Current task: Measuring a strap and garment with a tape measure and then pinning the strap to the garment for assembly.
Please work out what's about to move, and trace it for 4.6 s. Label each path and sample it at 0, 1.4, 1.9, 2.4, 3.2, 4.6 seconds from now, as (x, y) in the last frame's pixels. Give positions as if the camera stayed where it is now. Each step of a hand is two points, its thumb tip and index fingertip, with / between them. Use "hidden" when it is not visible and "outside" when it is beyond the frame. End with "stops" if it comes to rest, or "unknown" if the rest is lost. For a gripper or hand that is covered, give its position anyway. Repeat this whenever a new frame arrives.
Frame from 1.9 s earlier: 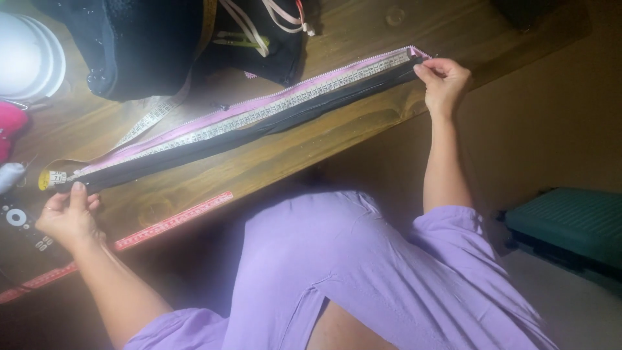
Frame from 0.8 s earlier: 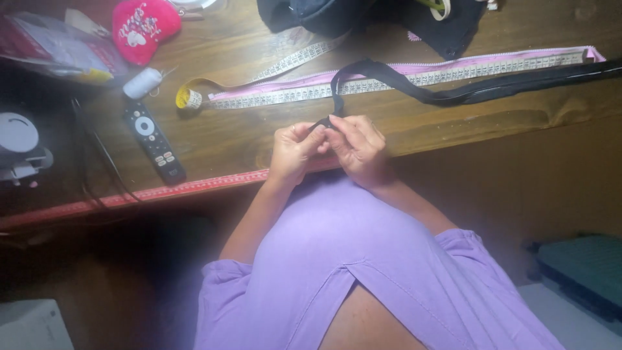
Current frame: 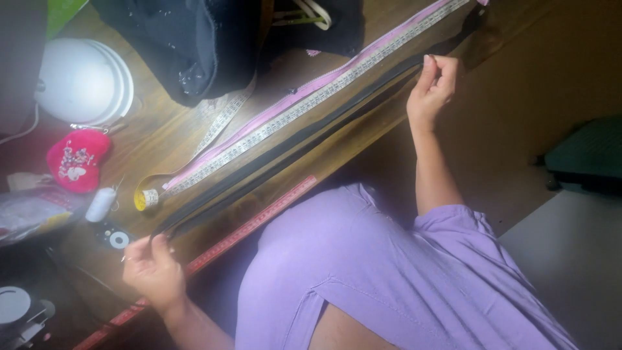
black zipper strap: (301, 146) (342, 134) stops
pink zipper: (316, 85) (316, 85) (316, 85) (316, 85) (316, 85) (320, 97)
yellow and white tape measure: (253, 139) (277, 47) (354, 24) outside outside (428, 22)
dark fleece garment: (214, 44) (223, 16) (244, 23) (247, 43) (235, 42) (235, 42)
left hand: (157, 234)/(155, 238) (175, 90)/(170, 84) (173, 96)/(174, 98) (131, 132)/(139, 133) (279, 135)/(252, 106) (294, 96)/(282, 92)
right hand: (433, 59)/(429, 64) (298, 49)/(277, 16) unknown

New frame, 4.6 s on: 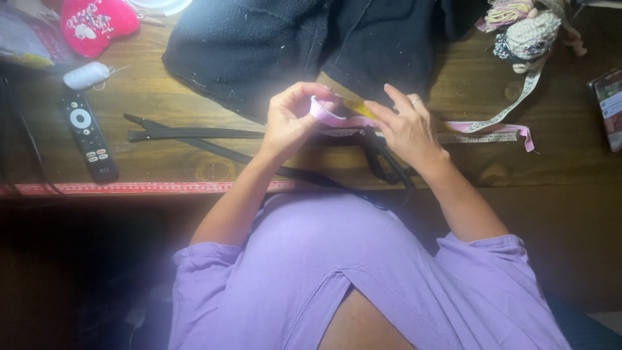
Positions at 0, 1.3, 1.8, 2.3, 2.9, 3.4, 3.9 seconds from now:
pink zipper: (355, 121) hidden hidden outside outside outside outside
yellow and white tape measure: (476, 124) hidden hidden outside outside outside outside
dark fleece garment: (306, 49) (306, 49) (306, 49) outside (350, 20) (339, 47) (320, 43)
pale pink drawstring cord: (570, 31) hidden (575, 16) stops
left hand: (337, 104)/(329, 94) (364, 137)/(352, 92) (363, 123)/(340, 85) (376, 66)/(404, 30) (276, 10)/(268, 14) (315, 101)/(301, 89) (298, 108)/(282, 64)

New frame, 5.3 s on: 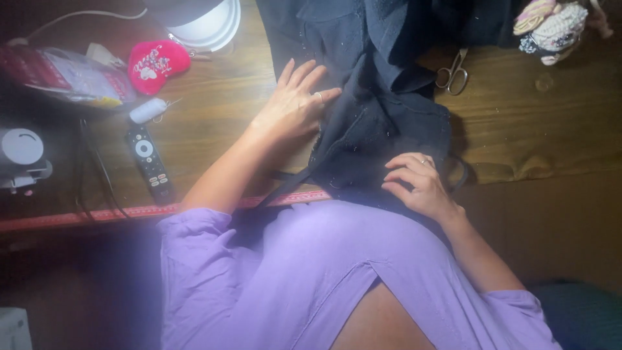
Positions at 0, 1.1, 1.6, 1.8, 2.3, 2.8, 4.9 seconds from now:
black zipper strap: (292, 185) (292, 185) (292, 185) (292, 185) hidden hidden (400, 138)
dark fleece garment: (369, 97) (354, 112) (326, 83) (313, 70) (323, 125) (326, 114) (304, 110)
left hand: (314, 122)/(340, 93) (227, 137)/(218, 139) unknown
right hand: (383, 185)/(389, 183) (514, 34)/(524, 26) unknown

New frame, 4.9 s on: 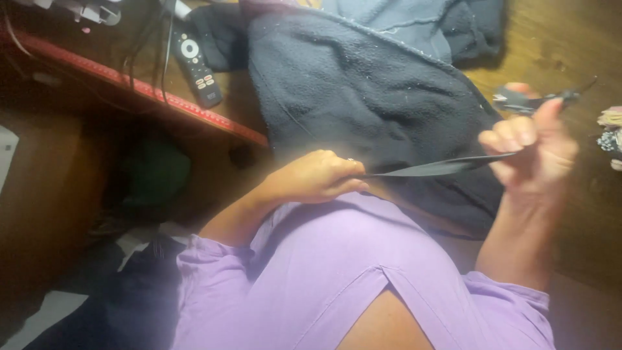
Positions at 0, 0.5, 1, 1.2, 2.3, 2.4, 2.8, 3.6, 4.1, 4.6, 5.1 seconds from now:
black zipper strap: (457, 163) (435, 36) (453, 81) (453, 96) (484, 124) (488, 121) (519, 87) (482, 140) (483, 120) (511, 104) (451, 111)
pink heart pincushion: outside outside outside outside (304, 19) (417, 96) (603, 142) (604, 129) stops
left hand: (364, 183)/(363, 177) (266, 110)/(275, 123) (208, 104)/(217, 70) (280, 132)/(287, 109) (325, 40)/outside (425, 124)/(416, 57) (586, 160)/(605, 112) (428, 117)/(447, 99) (469, 113)/(476, 87) (497, 206)/(534, 148) (450, 165)/(477, 151)

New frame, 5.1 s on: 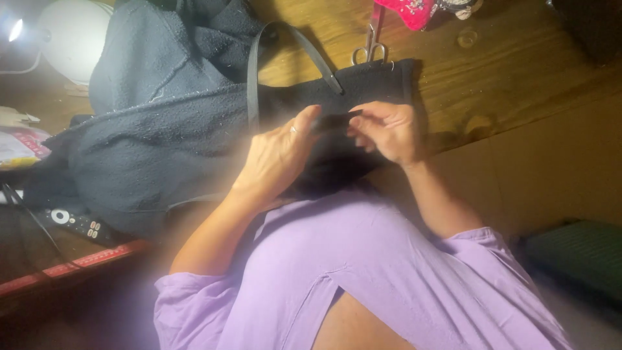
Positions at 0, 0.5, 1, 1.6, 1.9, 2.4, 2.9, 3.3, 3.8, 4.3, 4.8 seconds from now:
black zipper strap: (258, 107) (243, 102) (173, 144) (197, 143) (202, 141) (198, 139) (200, 137) (204, 137) stops
dark fleece garment: (199, 131) (199, 131) (199, 131) (220, 99) (213, 101) (201, 107) (194, 112) (197, 114) (203, 112) stops
left hand: (308, 140)/(313, 114) (98, 118)/(97, 98) (280, 98)/(275, 58) (391, 77)/(390, 66) (388, 85)/(389, 70) (388, 84)/(389, 85) (383, 105)/(382, 92) (385, 114)/(382, 99) (384, 119)/(383, 105) (378, 115)/(377, 94) (374, 107)/(373, 93)
right hand: (351, 122)/(350, 118) (429, 58)/(434, 50) (400, 75)/(408, 69) (403, 85)/(412, 87) (400, 86)/(413, 79) (399, 90)/(411, 80) (415, 97)/(423, 93) (400, 110)/(416, 96) (407, 112)/(422, 104) (412, 105)/(418, 99) (418, 100)/(421, 97)

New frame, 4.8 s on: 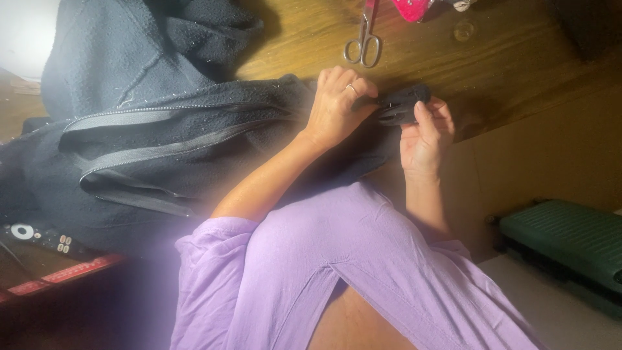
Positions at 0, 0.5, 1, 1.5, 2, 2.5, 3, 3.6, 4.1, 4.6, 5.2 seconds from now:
dark fleece garment: (190, 126) (189, 126) (180, 130) (173, 130) (171, 131) (178, 128) stops
left hand: (371, 108)/(371, 94) (372, 96)/(371, 88) (374, 83)/(363, 90) (370, 91)/(359, 81) (381, 98)/(369, 89) (377, 102)/(366, 99) (374, 110)/(363, 98) (375, 111)/(366, 102) (368, 96)/(375, 92) (369, 94)/(380, 93) (371, 100)/(381, 98)

